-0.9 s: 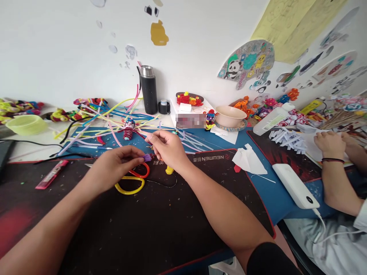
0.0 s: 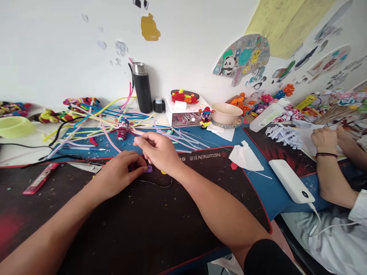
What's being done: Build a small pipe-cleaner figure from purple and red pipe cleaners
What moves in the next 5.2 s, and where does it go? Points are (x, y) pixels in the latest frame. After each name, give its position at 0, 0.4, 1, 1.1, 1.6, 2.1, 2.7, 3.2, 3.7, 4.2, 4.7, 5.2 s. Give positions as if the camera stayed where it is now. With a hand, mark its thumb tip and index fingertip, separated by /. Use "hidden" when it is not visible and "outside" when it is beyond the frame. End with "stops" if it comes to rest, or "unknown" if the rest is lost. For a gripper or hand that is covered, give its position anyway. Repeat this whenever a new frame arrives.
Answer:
dark red pipe cleaner: (134, 134) (134, 134) (134, 134) (134, 134) (129, 131) (133, 120) (129, 116) (130, 113) (141, 149) (145, 171) (144, 178) (150, 173)
left hand: (148, 165)/(141, 171) (138, 157)/(136, 159) (111, 142)/(111, 141) (112, 142)/(112, 141) (100, 135)/(106, 136) (99, 135)/(107, 136) (148, 155)/(159, 153) (161, 162)/(169, 157) (132, 142)/(138, 138) (123, 138)/(123, 139) (123, 136)/(121, 138) (118, 136)/(115, 142)
right hand: (132, 137)/(135, 146) (133, 136)/(136, 145) (146, 123)/(153, 138) (146, 123)/(154, 139) (128, 130)/(133, 129) (130, 108)/(131, 114) (130, 112)/(132, 117) (129, 93)/(132, 102) (122, 114)/(133, 128) (119, 146)/(131, 157) (119, 155)/(133, 164) (121, 156)/(133, 168)

